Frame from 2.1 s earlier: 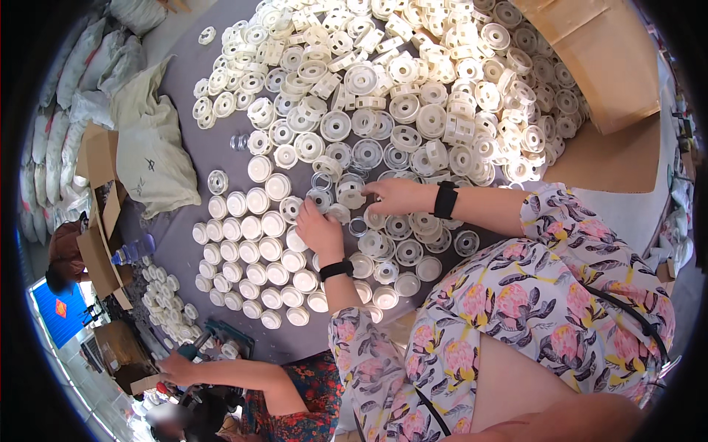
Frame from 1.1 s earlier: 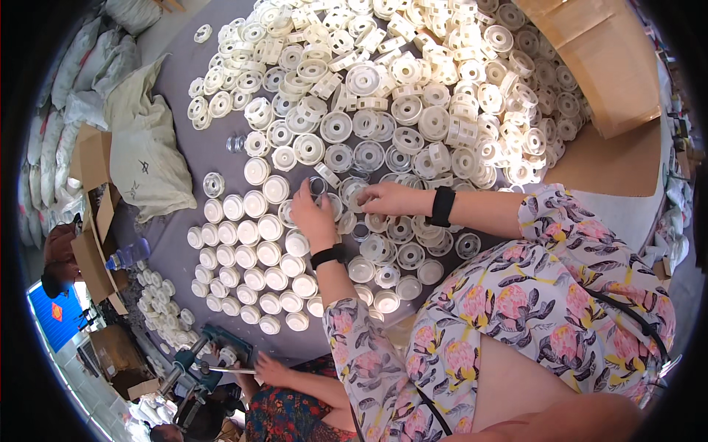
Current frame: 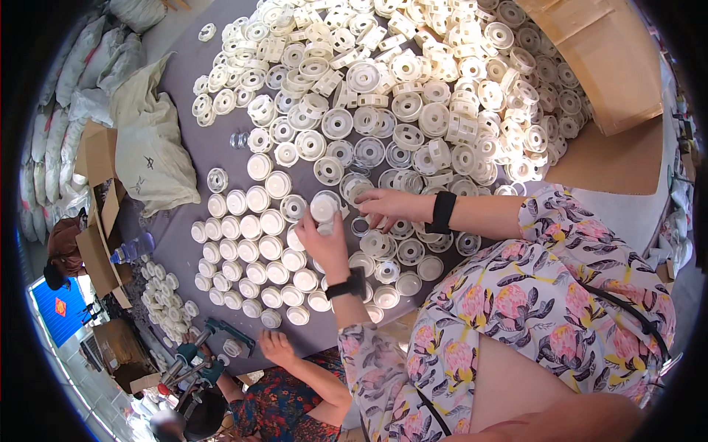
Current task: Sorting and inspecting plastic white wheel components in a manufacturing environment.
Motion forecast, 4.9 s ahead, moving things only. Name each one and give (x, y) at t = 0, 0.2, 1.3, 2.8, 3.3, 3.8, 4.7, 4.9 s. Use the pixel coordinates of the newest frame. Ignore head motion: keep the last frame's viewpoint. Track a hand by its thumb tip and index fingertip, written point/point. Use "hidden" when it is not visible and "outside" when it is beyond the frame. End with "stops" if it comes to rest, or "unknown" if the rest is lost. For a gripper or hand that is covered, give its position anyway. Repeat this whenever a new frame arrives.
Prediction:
white plastic wheel: (324, 209) (326, 206) (328, 243) stops
white plastic wheel: (356, 189) (356, 189) (358, 191) (390, 266) (343, 313) (347, 308) (343, 318) (341, 319)
white plastic cap: hidden hidden (392, 208) (427, 254) (408, 287) (384, 291) stops
left hand: (341, 214)/(313, 205) (334, 213)/(313, 204) (368, 196)/(343, 185) (384, 282)/(379, 280) (341, 319)/(341, 321) (394, 308)/(376, 308) (355, 318)/(336, 321) (361, 316)/(346, 315)
right hand: (361, 209)/(359, 207) (368, 201)/(367, 202) (385, 191)/(383, 198) (394, 262)/(397, 257) (377, 303)/(381, 301) (363, 286)/(368, 296) (358, 301)/(357, 299) (356, 305)/(355, 300)

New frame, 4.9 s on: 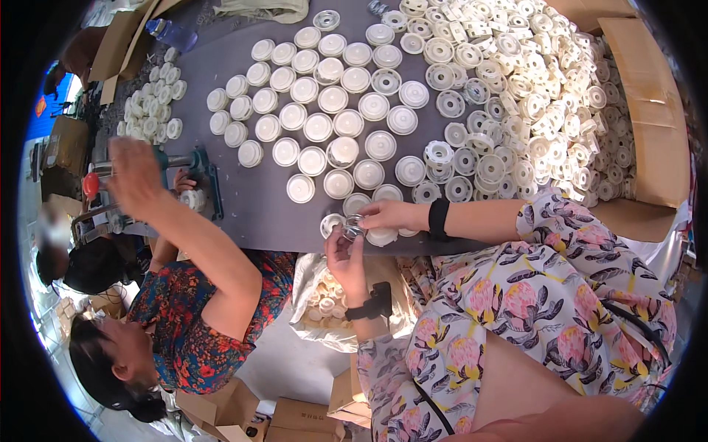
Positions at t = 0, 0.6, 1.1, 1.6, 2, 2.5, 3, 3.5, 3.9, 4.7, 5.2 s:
white plastic wheel: (333, 227) (333, 227) (333, 227) (333, 227) (333, 227) (330, 229) (340, 208) stops
white plastic cap: (382, 235) (401, 242) (404, 219) (381, 235) (381, 235) (330, 229) (340, 208) stops
metal coil spring: (351, 229) (362, 235) (381, 199) (363, 212) (360, 212) (373, 198) (430, 178) (450, 166) (464, 198) (482, 215) (498, 213)
handful of white plastic caps: hidden hidden hidden hidden hidden hidden hidden hidden hidden (455, 207) (479, 203)
left hand: (355, 238)/(338, 227) (359, 245)/(348, 235) (357, 230)/(332, 227) (394, 238)/(371, 225) (393, 237)/(370, 226) (340, 233)/(317, 227) (361, 287)/(341, 291) (358, 290)/(343, 287) (351, 307)/(333, 310) (457, 210)/(440, 191) (476, 209)/(457, 189)
right hand: (362, 221)/(357, 219) (378, 233)/(377, 232) (385, 203)/(382, 202) (372, 217)/(373, 218) (368, 218)/(367, 213) (381, 197)/(378, 198) (433, 162)/(427, 165) (454, 147)/(446, 155) (438, 188)/(429, 190) (474, 189)/(461, 193) (486, 188)/(471, 189)

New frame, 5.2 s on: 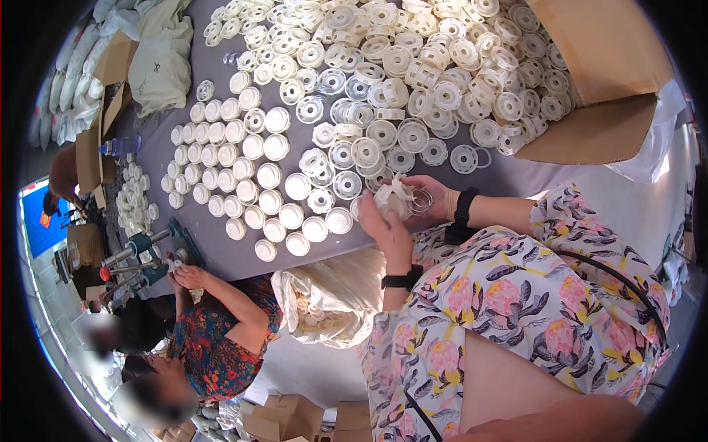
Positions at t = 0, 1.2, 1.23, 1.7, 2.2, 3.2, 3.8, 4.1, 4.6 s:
metal coil spring: (420, 200) (424, 192) (424, 193) (415, 205) (402, 210) (352, 219) (352, 218) hidden hidden
handful of white plastic caps: (393, 199) (393, 195) (394, 195) (388, 209) (373, 213) (389, 198) (398, 216) (402, 204) (406, 208)
white plastic wheel: hidden (372, 223) (369, 217) (361, 219) (352, 221) (352, 218) (354, 219) (354, 218) (347, 218)
left hand: (387, 209)/(361, 196) (384, 231)/(359, 220) (381, 228)/(357, 217) (373, 223)/(347, 210) (402, 229)/(384, 212) (364, 226)/(348, 216) (376, 232)/(357, 225) (369, 217)/(345, 207) (341, 196)/(316, 186)
right hand: (399, 177)/(382, 186) (404, 171)/(385, 179) (404, 171)/(385, 179) (393, 185)/(379, 196) (383, 200)/(371, 205) (396, 177)/(379, 189) (390, 197)/(384, 211) (395, 185)/(388, 198) (401, 186)/(395, 198)

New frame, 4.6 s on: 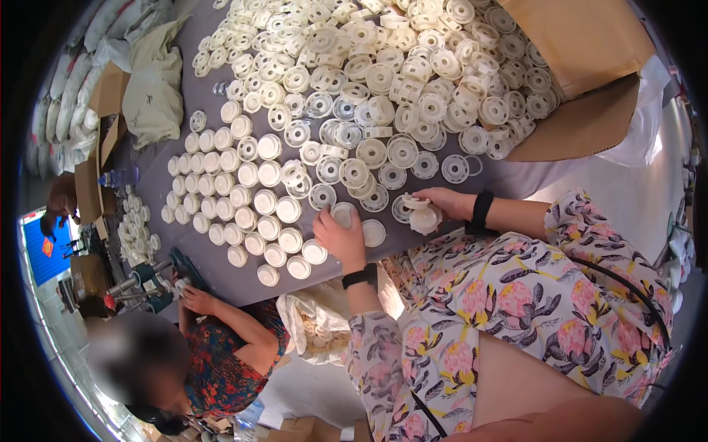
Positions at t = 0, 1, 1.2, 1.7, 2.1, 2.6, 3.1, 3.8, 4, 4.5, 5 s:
handful of white plastic caps: (421, 215) (438, 219) (423, 231) (428, 210) (422, 214) (437, 195) (436, 195) (411, 197) (433, 184) (443, 225) (420, 257)
white plastic wheel: (404, 208) (397, 226) (393, 223) (393, 225) (389, 236) stops
left hand: (354, 212)/(328, 204) (412, 236)/(395, 216) (434, 237)/(402, 218) (404, 234)/(382, 226) (396, 244)/(401, 229) (403, 198)/(384, 189) (414, 216)/(407, 193) (418, 233)/(398, 222) (356, 285)/(338, 285) (346, 313)/(322, 326) (355, 306)/(335, 313)
right hand: (413, 193)/(408, 207) (422, 201)/(423, 213) (410, 213)/(408, 226) (421, 192)/(414, 204) (415, 199)/(411, 208) (432, 181)/(427, 192) (434, 175)/(422, 182) (408, 176)/(400, 186) (422, 168)/(414, 184) (428, 211)/(426, 229) (410, 248)/(406, 259)

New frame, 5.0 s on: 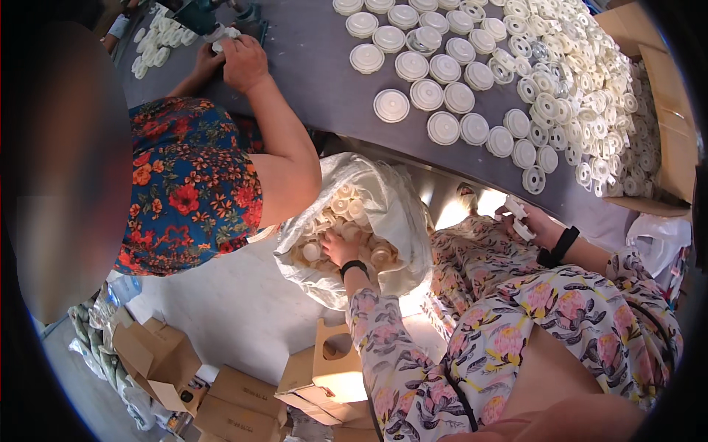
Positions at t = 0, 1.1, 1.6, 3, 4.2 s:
handful of white plastic caps: (519, 219) (523, 201) (562, 197) (561, 173) (551, 175)
handful of white plastic caps: (335, 238) (362, 268) (501, 206) (548, 149) (548, 149)
left hand: (361, 233)/(332, 227) (362, 259)/(351, 262) (516, 212)/(496, 189) (565, 167)/(557, 148) (518, 190)/(517, 164)
right hand: (516, 205)/(502, 213) (526, 188)/(520, 191) (563, 182)/(557, 181) (561, 159)/(548, 168) (553, 155)/(539, 164)

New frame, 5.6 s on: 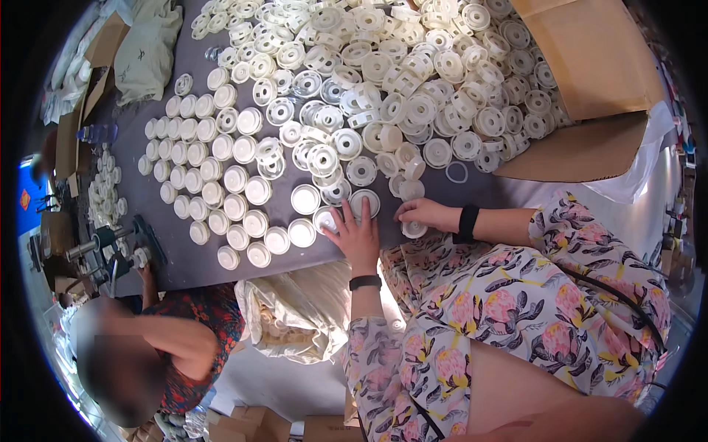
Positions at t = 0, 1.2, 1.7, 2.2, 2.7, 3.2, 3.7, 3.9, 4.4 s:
handful of white plastic caps: (414, 225) (392, 195) (409, 192) (401, 197) (368, 206) hidden hidden hidden hidden
white plastic wheel: hidden (356, 194) (360, 199) (360, 199) (367, 191) (353, 202) (311, 190) stops
left hand: (373, 220)/(364, 198) (340, 178)/(338, 167) (340, 95)/(338, 88) (363, 212)/(354, 193) (378, 210)/(358, 191) (363, 215)/(353, 190) (298, 190)/(269, 177) (282, 168)/(266, 163) (308, 180)/(300, 174)
right hand: (398, 218)/(394, 219) (386, 180)/(376, 183) (402, 174)/(391, 178) (397, 181)/(387, 184) (382, 203)/(371, 220) (394, 195)/(382, 211) (375, 200)/(369, 212) (370, 198)/(365, 209) (288, 134)/(281, 114)

